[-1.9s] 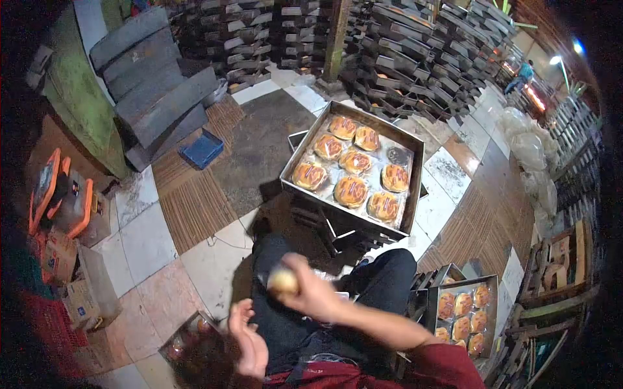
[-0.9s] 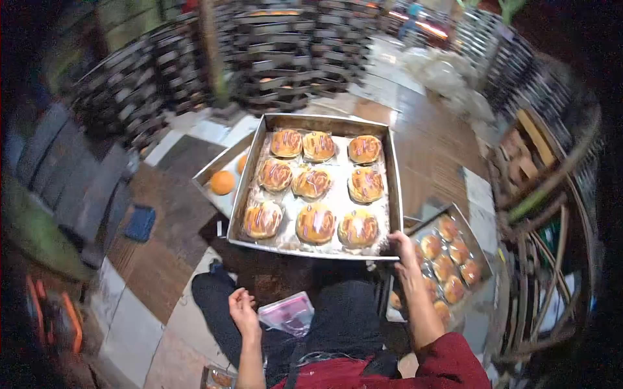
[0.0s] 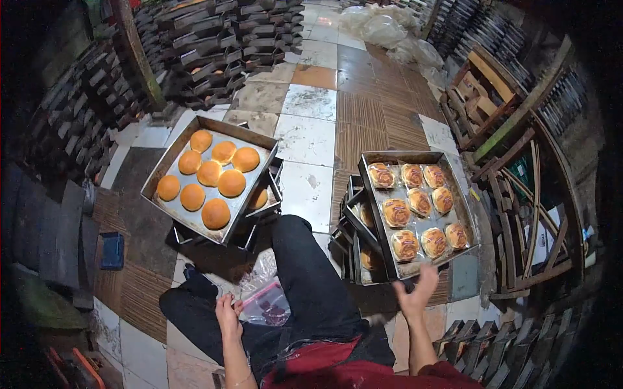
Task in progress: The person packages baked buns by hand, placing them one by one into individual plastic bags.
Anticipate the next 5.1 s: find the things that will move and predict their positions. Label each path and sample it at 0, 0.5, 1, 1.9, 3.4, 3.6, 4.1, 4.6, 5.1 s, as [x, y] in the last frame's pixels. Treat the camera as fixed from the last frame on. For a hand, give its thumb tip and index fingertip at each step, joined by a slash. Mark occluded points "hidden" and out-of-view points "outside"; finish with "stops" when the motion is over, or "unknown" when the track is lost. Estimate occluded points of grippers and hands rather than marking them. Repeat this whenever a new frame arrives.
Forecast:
stack of metal baking trays: [360, 238] [360, 238] [360, 238] [358, 224] [360, 222] [360, 219] [363, 224] [354, 224] [354, 224]
left hand: [228, 296]/[231, 295] [228, 296]/[232, 293] [357, 211]/[350, 201] [367, 217]/[352, 226] [351, 199]/[357, 212] [352, 201]/[359, 215] [348, 199]/[354, 207] [386, 229]/[363, 221] [340, 239]/[334, 229]
right hand: [407, 275]/[426, 264] [375, 279]/[383, 280] [423, 286]/[427, 283] [450, 266]/[440, 267] [448, 242]/[435, 239] [449, 245]/[435, 242] [448, 262]/[433, 257] [455, 255]/[453, 256] [416, 237]/[424, 230]

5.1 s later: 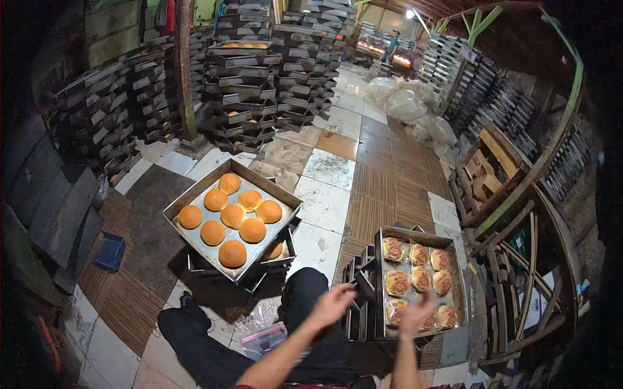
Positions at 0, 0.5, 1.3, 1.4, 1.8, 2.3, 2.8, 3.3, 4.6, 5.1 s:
round golden bun: [232, 254] [232, 254] [232, 254] [232, 254] [232, 254] [232, 254] [232, 254] [232, 254] [223, 241] [250, 301]
clear printed plastic bag: hidden hidden [256, 306] [254, 298] [245, 303] [226, 302] [196, 272] [212, 291] [199, 275] [220, 301]
left hand: [351, 295]/[346, 286] [239, 329]/[241, 329] [254, 325]/[240, 315] [255, 319]/[244, 309] [235, 315]/[238, 313] [204, 304]/[214, 318] [175, 310]/[190, 303] [202, 303]/[208, 294] [173, 284]/[185, 309] [206, 298]/[210, 326]
right hand: [417, 298]/[424, 293] [261, 352]/[248, 341] [270, 312]/[266, 304] [258, 332]/[251, 320] [264, 297]/[267, 286] [237, 289]/[238, 289] [227, 265]/[216, 254] [219, 265]/[223, 248] [227, 239]/[231, 231] [273, 306]/[257, 296]

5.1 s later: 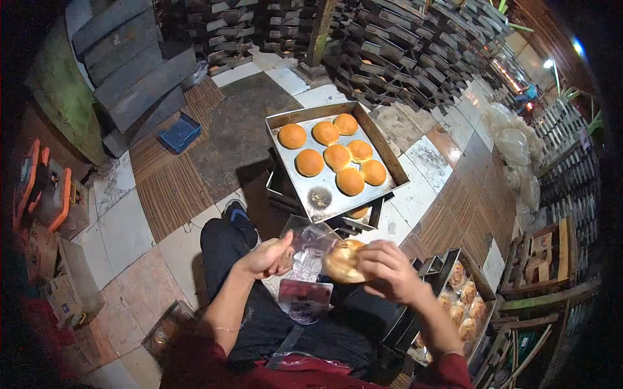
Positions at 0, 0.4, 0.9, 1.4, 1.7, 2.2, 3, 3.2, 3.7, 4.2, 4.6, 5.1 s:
round golden bun: [345, 262] [341, 293] [354, 286] [374, 262] [359, 246] [355, 245] [288, 260] [273, 247] [270, 242] [321, 256] [254, 311] [254, 310]
clear printed plastic bag: [310, 245] [312, 248] [308, 262] [281, 256] [286, 258] [324, 234] [285, 261] [273, 251] [275, 254] [316, 255] [253, 303] [252, 304]
left hand: [290, 232]/[275, 263] [274, 240]/[263, 276] [263, 250]/[262, 245] [244, 256]/[253, 268] [251, 263]/[262, 271] [278, 253]/[266, 224] [269, 241]/[294, 247] [250, 236]/[284, 236] [244, 234]/[278, 228] [266, 267]/[295, 262] [236, 290]/[239, 289] [224, 295]/[224, 292]
right hand: [366, 279]/[360, 262] [357, 305]/[362, 284] [370, 283]/[369, 267] [393, 251]/[381, 238] [385, 240]/[371, 223] [365, 279]/[375, 256] [292, 302]/[290, 283] [291, 311]/[292, 301] [305, 299]/[313, 294] [331, 286]/[336, 246] [273, 296]/[272, 289] [272, 293]/[272, 290]

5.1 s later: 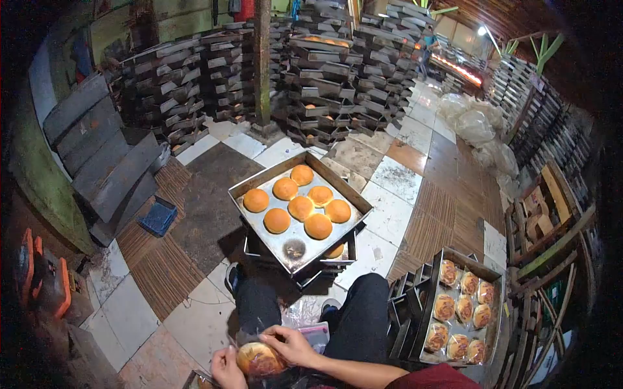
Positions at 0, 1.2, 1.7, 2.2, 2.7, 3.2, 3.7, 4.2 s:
round golden bun: [260, 360] [274, 300] [292, 241] stops
clear printed plastic bag: [258, 356] [273, 301] [292, 241] stops
clear printed plastic bag: hidden hidden hidden hidden [298, 337] [292, 314] [269, 293] [279, 286]
left hand: [227, 351]/[226, 348] [215, 347]/[224, 342] [238, 346]/[242, 342] [263, 343]/[268, 341] [272, 348]/[289, 351] [279, 351]/[277, 326] [262, 310]/[264, 302] [257, 304]/[257, 308]
right hand: [263, 339]/[264, 337] [268, 311]/[270, 286] [305, 332]/[293, 322] [307, 360]/[295, 352] [311, 336]/[307, 330] [316, 320]/[296, 319] [300, 283]/[296, 279] [304, 263]/[307, 267]

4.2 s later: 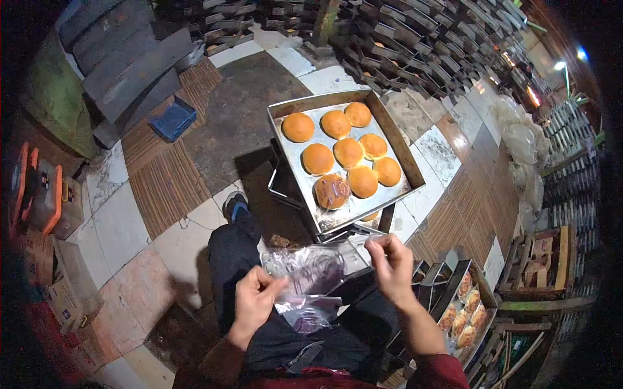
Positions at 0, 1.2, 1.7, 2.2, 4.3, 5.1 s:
round golden bun: [362, 182] [364, 240] [375, 284] [331, 287] [271, 340] [280, 337]
clear printed plastic bag: [319, 267] [318, 242] [302, 260] [300, 243] [271, 321] [279, 321]
left hand: [282, 280]/[279, 283] [311, 264]/[309, 252] [293, 291]/[278, 267] [329, 303]/[289, 263] [219, 361]/[231, 359] [266, 339]/[265, 340]
right hand: [364, 251]/[364, 255] [377, 243]/[379, 220] [394, 310]/[389, 267] [335, 338]/[350, 307] [278, 328]/[283, 319] [298, 328]/[305, 327]

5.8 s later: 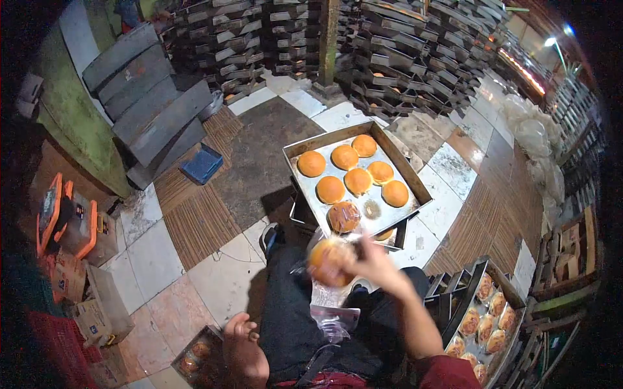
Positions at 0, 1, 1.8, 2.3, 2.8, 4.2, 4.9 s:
round golden bun: [331, 263] [380, 196] [380, 196] [380, 196] [367, 199] [373, 218] [373, 218]
round golden bun: [394, 194] [394, 194] [394, 194] [394, 194] [394, 194] [360, 315] [395, 294]
clear printed plastic bag: [331, 261] [380, 196] [380, 196] [380, 196] [367, 199] [373, 218] [373, 218]
clear printed plastic bag: hidden [338, 281] [366, 269] [335, 249] [304, 224] [328, 310] [388, 303]
left hand: [238, 325]/[242, 315] [297, 320]/[314, 322] [328, 277]/[335, 252] [309, 247]/[309, 255] [282, 232]/[294, 241] [319, 293]/[311, 300] [376, 340]/[356, 293]
right hand: [343, 262]/[356, 231] [363, 278]/[362, 282] [399, 227]/[396, 231] [383, 200]/[389, 194] [368, 204]/[376, 194] [363, 311]/[361, 293] [426, 340]/[403, 292]

